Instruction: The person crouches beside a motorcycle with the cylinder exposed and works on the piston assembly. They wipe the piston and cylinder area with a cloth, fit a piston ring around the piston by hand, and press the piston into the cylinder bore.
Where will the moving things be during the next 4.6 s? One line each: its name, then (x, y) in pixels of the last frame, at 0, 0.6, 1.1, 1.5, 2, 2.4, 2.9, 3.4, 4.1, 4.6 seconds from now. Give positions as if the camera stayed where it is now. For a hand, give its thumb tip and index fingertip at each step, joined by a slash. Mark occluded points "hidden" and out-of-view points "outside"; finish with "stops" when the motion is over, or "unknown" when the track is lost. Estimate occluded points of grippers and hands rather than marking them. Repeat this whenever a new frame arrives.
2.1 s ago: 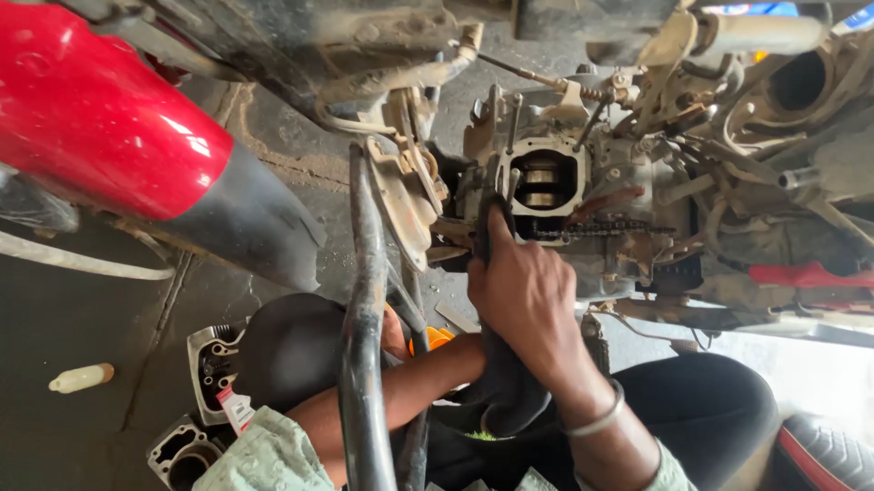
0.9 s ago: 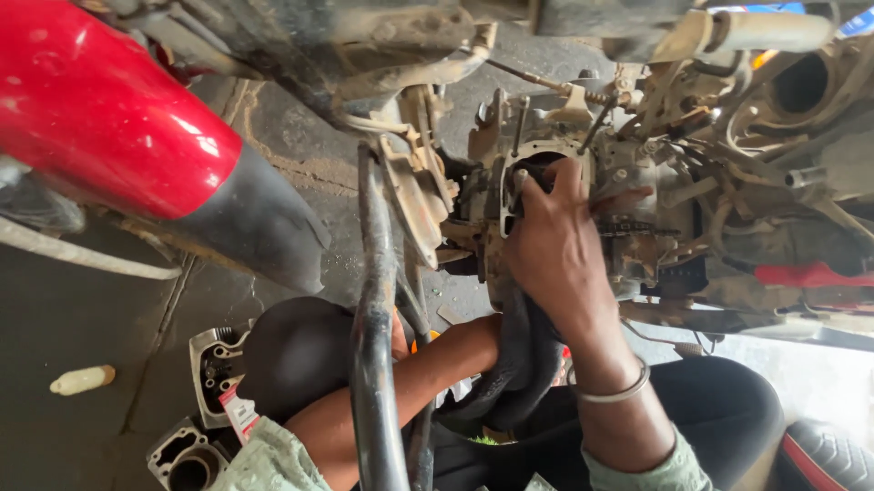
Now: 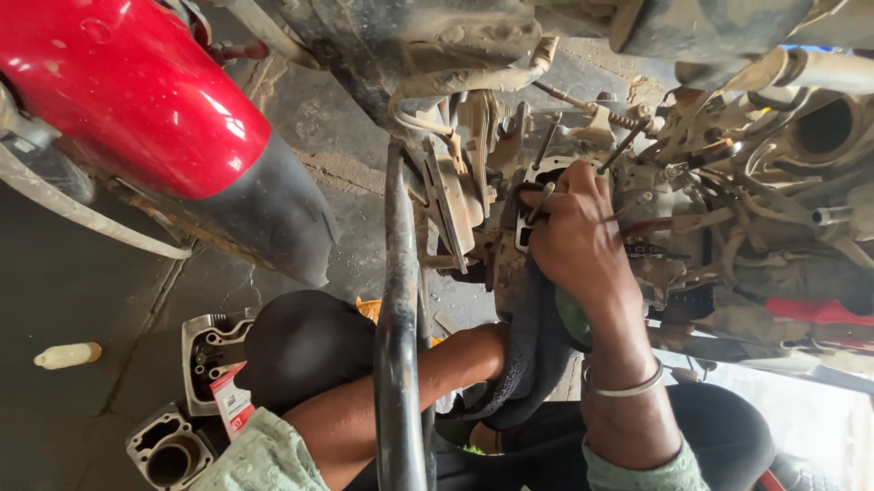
dark grey cloth: (535, 341) (536, 344) (536, 352) (528, 365) (513, 357) (527, 356) (529, 359) (527, 359) (531, 344) (610, 353)
left hand: (528, 381)/(522, 369) (529, 382)/(525, 367) (540, 377)/(538, 366) (555, 401)/(556, 390) (508, 364)/(526, 367) (538, 394)/(548, 383) (545, 407)/(543, 399) (519, 381)/(532, 369) (508, 378)/(514, 368) (536, 356)/(522, 353)
right hand: (551, 225)/(525, 193) (548, 226)/(532, 190) (548, 228)/(536, 190) (559, 224)/(574, 181) (570, 211)/(582, 180) (567, 215)/(568, 163) (563, 217)/(571, 174) (569, 209)/(594, 210) (555, 200)/(563, 195) (682, 368)/(673, 349)

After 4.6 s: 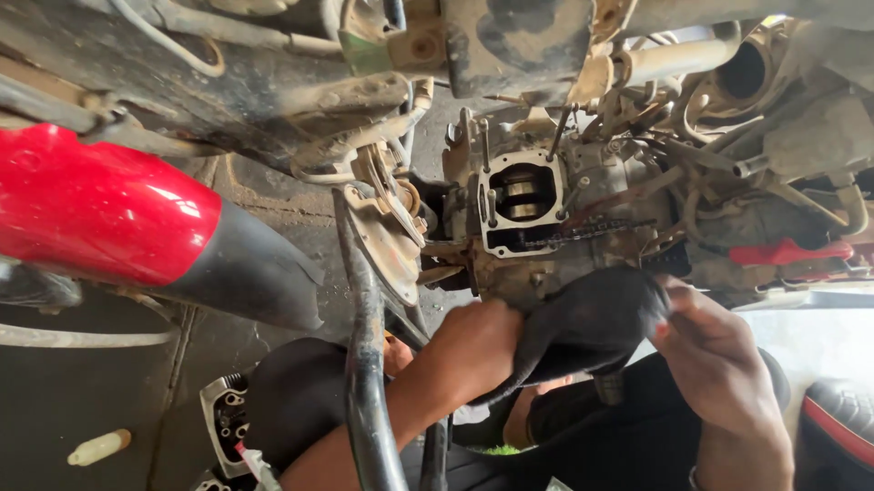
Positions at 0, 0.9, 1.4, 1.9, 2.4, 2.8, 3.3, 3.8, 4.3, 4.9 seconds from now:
dark grey cloth: (590, 322) (639, 303) (614, 288) (610, 285) (617, 279) (615, 277) (612, 279) (615, 284) (613, 287) (572, 287)
left hand: (526, 340)/(514, 340) (604, 332)/(600, 301) (610, 348)/(590, 320) (603, 349)/(591, 313) (601, 351)/(590, 319) (597, 352)/(589, 320) (595, 355)/(584, 325) (594, 356)/(582, 330) (592, 357)/(581, 334) (587, 376)/(561, 364)
right hand: (654, 322)/(643, 306) (672, 298)/(686, 229) (584, 197)/(568, 150) (565, 206)/(544, 182) (578, 201)/(561, 165) (576, 200)/(561, 165) (566, 207)/(552, 172) (575, 213)/(554, 184) (574, 212)/(554, 191) (572, 291)/(565, 252)

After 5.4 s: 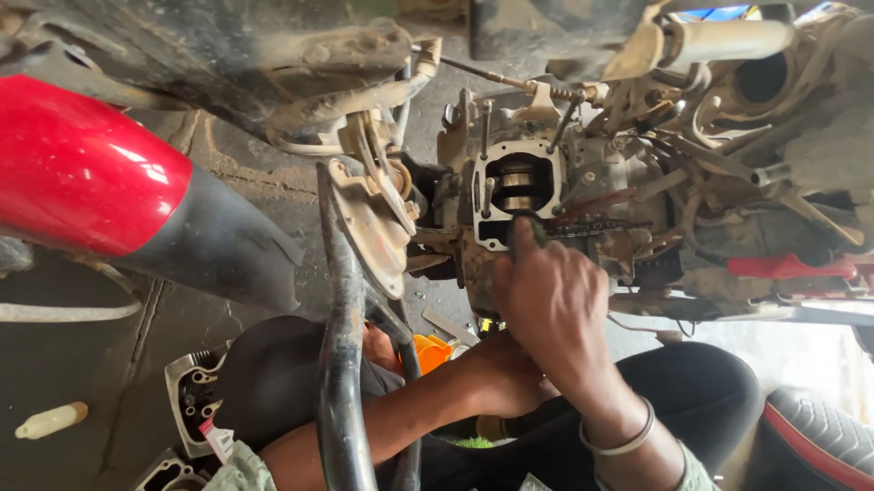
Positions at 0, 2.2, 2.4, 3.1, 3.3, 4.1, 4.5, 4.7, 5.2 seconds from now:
metal timing chain: (590, 228) (580, 229) (574, 236) (527, 249) (504, 242) (474, 237) (488, 249) (483, 246) (505, 240)
left hand: (557, 391)/(553, 379) (541, 245)/(540, 218) (544, 252)/(543, 224) (513, 249)/(514, 204) (500, 223)/(485, 239) (504, 246)/(464, 244) (518, 255)/(467, 266) (513, 253)/(462, 263) (492, 233)/(446, 256)
right hand: (505, 257)/(526, 225) (814, 399)/(819, 392) (801, 397)/(804, 396) (519, 288)/(537, 231) (519, 277)/(522, 243) (560, 173)/(546, 145) (509, 181)/(487, 143) (507, 146)/(477, 143) (496, 162)/(498, 152)

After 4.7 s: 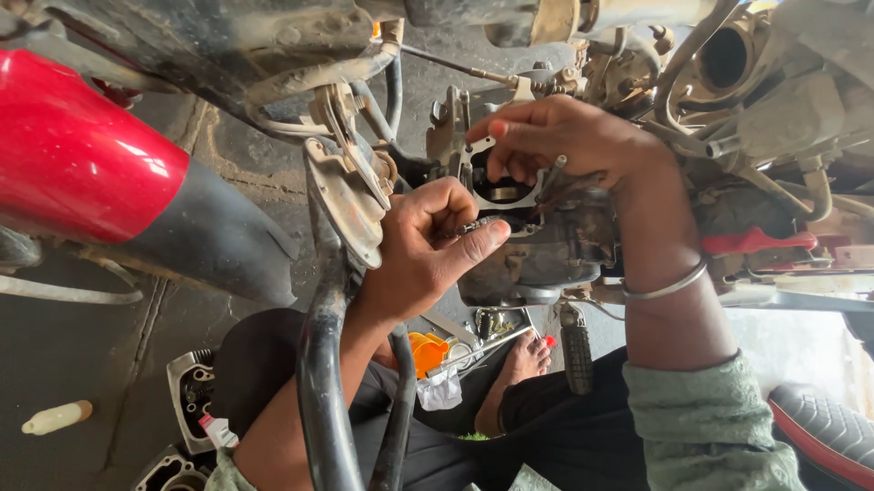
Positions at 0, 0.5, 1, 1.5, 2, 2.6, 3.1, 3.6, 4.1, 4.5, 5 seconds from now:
metal timing chain: (474, 226) (496, 223) (487, 219) (484, 221) (437, 227) (439, 229) (442, 230) (443, 227) (445, 231) (449, 229) (452, 225)
left hand: (503, 232)/(455, 243) (484, 216)/(441, 239) (472, 209)/(436, 238) (471, 210)/(438, 234) (476, 212)/(441, 235) (479, 212)/(443, 237) (480, 212)/(443, 237) (481, 210)/(444, 237) (488, 211)/(449, 236) (492, 212)/(451, 237) (496, 212)/(458, 232)
right hand: (499, 138)/(472, 138) (491, 157)/(493, 148) (490, 174)/(481, 167) (511, 173)/(511, 169) (499, 181)/(488, 172) (494, 184)/(458, 170) (482, 176)/(469, 183) (479, 186)/(475, 181) (489, 192)/(482, 176) (512, 194)/(499, 168) (517, 173)/(511, 156)

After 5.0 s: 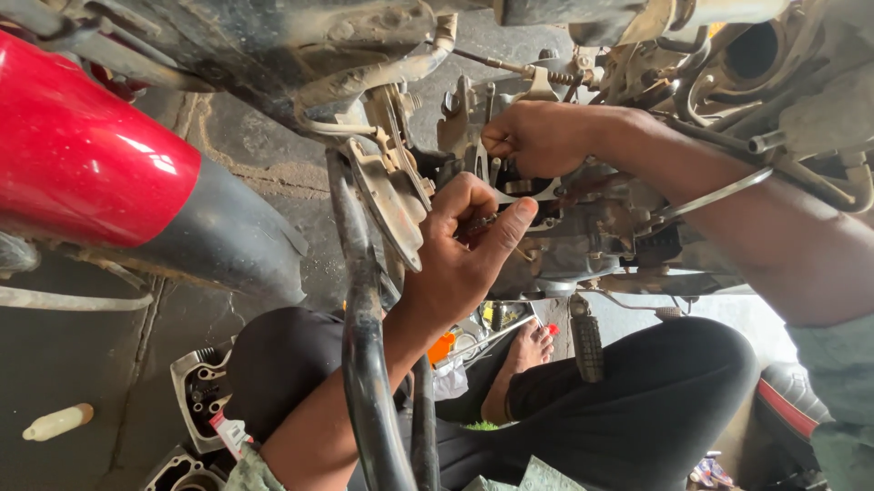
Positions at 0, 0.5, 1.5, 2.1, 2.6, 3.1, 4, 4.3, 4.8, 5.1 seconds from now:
metal timing chain: (481, 222) (552, 202) hidden hidden hidden hidden (519, 188) stops
left hand: (528, 209)/(486, 230) (562, 218)/(551, 195) (606, 198)/(573, 148) (596, 166)/(587, 153) (611, 174)/(570, 155) (492, 225)/(484, 248) (544, 179)/(539, 141) (538, 169)/(538, 155) (564, 172)/(553, 154) (551, 183)/(541, 163)
right hand: (530, 166)/(524, 148) (509, 179)/(489, 163) (523, 168)/(502, 164) (516, 151)/(507, 161) (509, 159)/(487, 153) (496, 181)/(481, 175) (503, 168)/(492, 169) (508, 170)/(490, 162) (507, 158)/(510, 167) (516, 179)/(512, 165)

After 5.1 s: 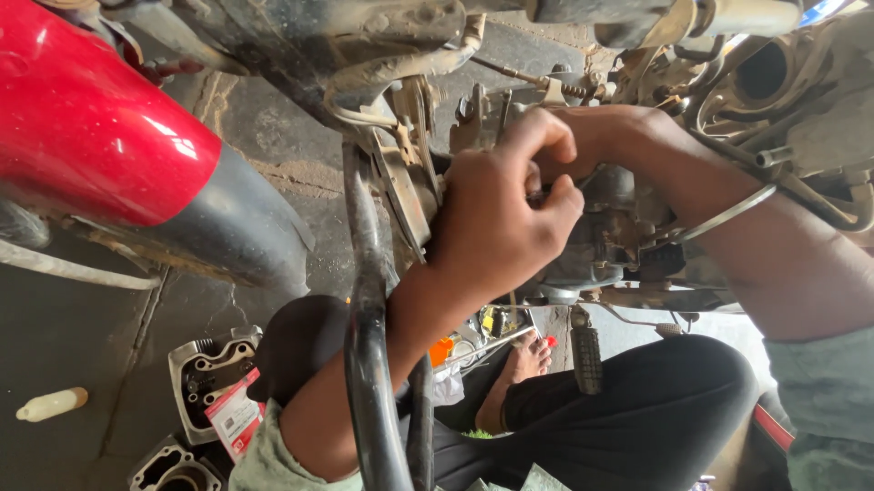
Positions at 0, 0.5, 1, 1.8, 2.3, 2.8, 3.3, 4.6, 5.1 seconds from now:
metal timing chain: (536, 187) (537, 189) hidden hidden (524, 217) (513, 227) (495, 231) (529, 225) (529, 225)
brown chain guide strip: hidden hidden hidden hidden hidden (554, 208) hidden hidden (596, 212)
left hand: (571, 184)/(563, 162) (566, 179)/(549, 160) (558, 177)/(530, 166) (562, 185)/(547, 179) (541, 198)/(534, 195) (465, 257)/(455, 247) (577, 263)/(568, 212) (519, 191)/(543, 148) (538, 173)/(530, 146)
right hand: (530, 183)/(527, 170) (542, 180)/(526, 172) (532, 175)/(526, 158) (539, 179)/(529, 165) (532, 172)/(522, 151) (532, 173)/(521, 155) (529, 172)/(517, 148) (577, 216)/(568, 198) (624, 205)/(636, 196)

